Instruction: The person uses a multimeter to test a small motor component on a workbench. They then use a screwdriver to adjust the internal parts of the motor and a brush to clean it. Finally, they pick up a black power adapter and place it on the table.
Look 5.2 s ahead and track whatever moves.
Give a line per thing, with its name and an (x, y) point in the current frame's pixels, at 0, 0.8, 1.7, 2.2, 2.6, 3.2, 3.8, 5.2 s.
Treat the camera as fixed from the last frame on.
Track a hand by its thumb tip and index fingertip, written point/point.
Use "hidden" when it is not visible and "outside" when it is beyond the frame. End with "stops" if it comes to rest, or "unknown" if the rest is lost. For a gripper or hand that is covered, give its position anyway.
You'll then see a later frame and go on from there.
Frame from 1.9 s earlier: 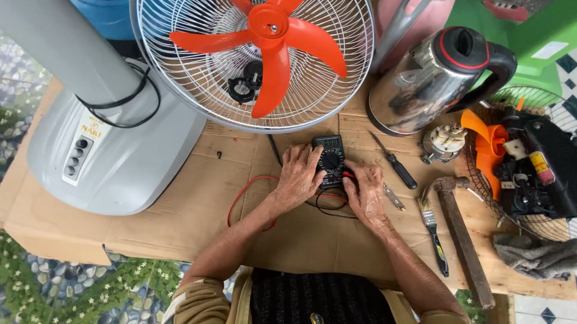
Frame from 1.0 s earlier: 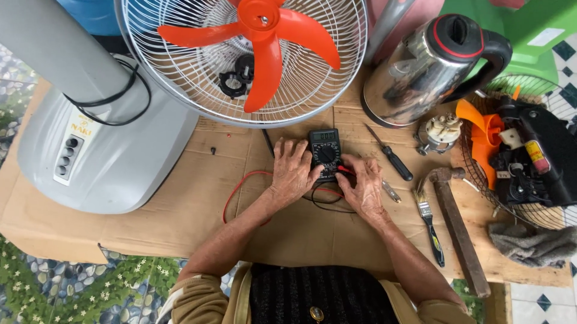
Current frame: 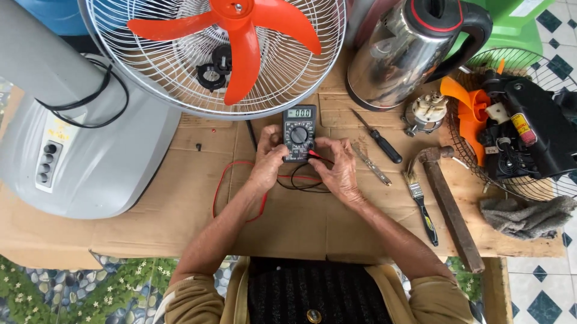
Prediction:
black digital multimeter: (299, 133) (222, 152) (265, 154) (238, 137) (232, 136) stops
black test probe with lead: (252, 135) (252, 135) (252, 135) (181, 154) hidden hidden (232, 150) (232, 150)
thin clear-handled screwdriver: (371, 164) (371, 164) (371, 164) (371, 164) (371, 164) (371, 164) (377, 164) (359, 170)
left hand: (289, 150)/(285, 132) (218, 171)/(217, 150) (245, 149)/(232, 142) (188, 172)/(180, 164) (251, 184)/(252, 188) (224, 170)/(224, 161) (287, 181)/(286, 177) (344, 173)/(347, 162)
right hand: (309, 160)/(318, 139) (281, 166)/(272, 161) (281, 161)/(281, 139) (247, 145)/(251, 121) (273, 160)/(275, 151) (403, 171)/(401, 168) (378, 176)/(385, 172) (410, 107)/(449, 99)

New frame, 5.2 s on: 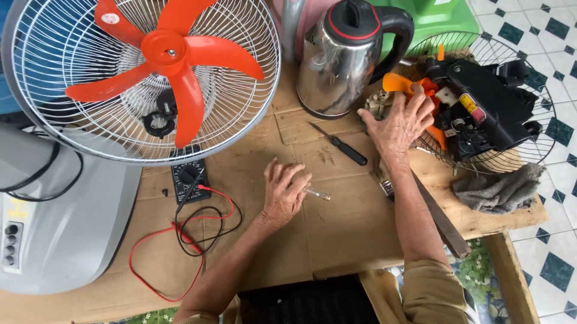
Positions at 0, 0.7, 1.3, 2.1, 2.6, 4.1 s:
thin clear-handled screwdriver: (309, 190) (282, 182) (279, 175) (325, 136) (309, 151) (310, 147)
small motor with white plastic end: (379, 108) (322, 158) (285, 161) (287, 162) (280, 162) (275, 158)
left hand: (309, 189)/(310, 177) (284, 174)/(285, 161) (279, 163)/(271, 158) (302, 177)/(278, 150) (291, 176)/(270, 148) (289, 173)/(266, 144)
right hand: (362, 110)/(395, 96) (312, 172)/(332, 132) (284, 207)/(280, 165) (319, 130)/(330, 119) (307, 156)/(307, 146) (321, 152)/(317, 144)

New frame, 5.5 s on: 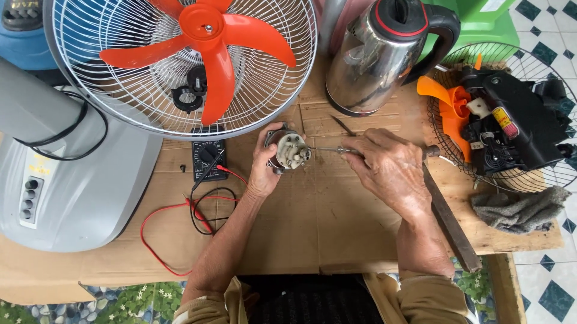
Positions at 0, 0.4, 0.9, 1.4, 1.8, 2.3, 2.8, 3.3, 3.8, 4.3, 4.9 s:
thin clear-handled screwdriver: (341, 150) (345, 164) (343, 170) (342, 171) (343, 172) (348, 173) (343, 166) (335, 170) (334, 155) stops
small motor with white plastic end: (288, 150) (290, 154) (295, 159) (296, 159) (297, 159) (301, 161) (299, 162) (298, 163) (291, 153) stops
left hand: (273, 144)/(279, 123) (266, 139)/(277, 119) (275, 144)/(282, 120) (278, 144)/(290, 125) (279, 143)/(290, 124) (286, 146)/(294, 125) (284, 144)/(293, 128) (284, 144)/(295, 130) (274, 140)/(277, 119) stops
right hand: (346, 152)/(343, 145) (353, 170)/(351, 166) (345, 174)/(346, 165) (345, 176)/(347, 170) (344, 176)/(347, 169) (351, 179)/(363, 191) (346, 169)/(362, 178) (350, 179)/(354, 178) (337, 162)/(334, 163) (337, 162)/(346, 171) (344, 160)/(341, 154)

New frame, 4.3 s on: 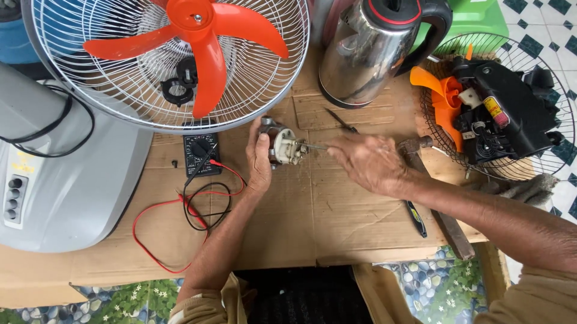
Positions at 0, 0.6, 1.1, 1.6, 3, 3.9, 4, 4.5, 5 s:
thin clear-handled screwdriver: (327, 148) (327, 147) (331, 149) (334, 153) (343, 157) (333, 155) (332, 154) (340, 160) (335, 155)
small motor with white plastic end: (283, 146) (285, 148) (286, 149) (287, 149) (292, 152) (287, 151) (288, 152) (295, 156) (284, 150)
left hand: (264, 133)/(265, 113) (265, 135)/(265, 114) (272, 138)/(271, 116) (271, 137)/(270, 116) (275, 138)/(275, 118) (272, 141)/(270, 116) (271, 139)/(273, 115) (285, 148)/(280, 120) (265, 134)/(271, 115)
right hand: (330, 154)/(339, 163) (337, 151)/(334, 146) (336, 156)/(336, 155) (334, 157)/(337, 148) (344, 170)/(339, 137) (345, 167)/(338, 158) (346, 161)/(341, 154) (349, 164)/(348, 165) (330, 160)/(347, 162)

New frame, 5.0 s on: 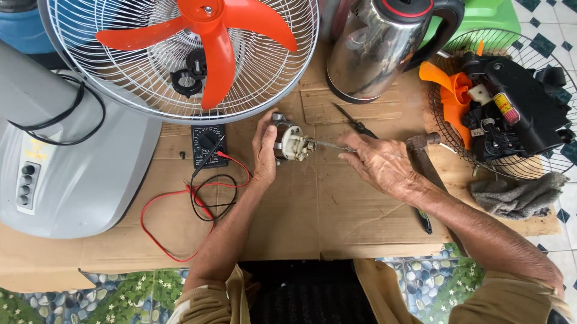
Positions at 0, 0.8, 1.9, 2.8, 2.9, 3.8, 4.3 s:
right hand: (338, 153)/(355, 156) (341, 151)/(345, 154) (348, 153)/(355, 153) (347, 153)/(333, 144) (340, 154)/(336, 144) (341, 148)/(338, 144) (342, 144)/(343, 148)

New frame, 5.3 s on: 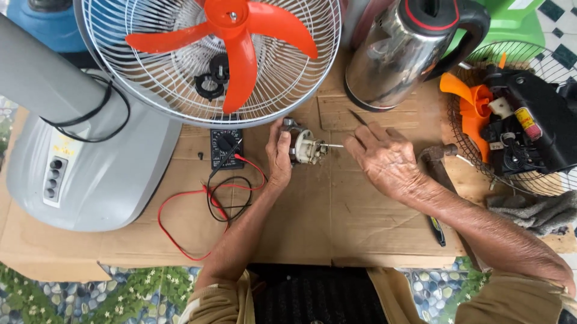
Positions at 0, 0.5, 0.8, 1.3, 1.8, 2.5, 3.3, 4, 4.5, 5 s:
right hand: (355, 149)/(354, 145) (355, 155)/(356, 148) (354, 154)/(357, 148) (354, 157)/(361, 148) (356, 155)/(360, 143) (355, 158)/(356, 143) (352, 158)/(358, 152) (351, 159)/(358, 148) (351, 159)/(356, 148) (355, 145)/(365, 151)

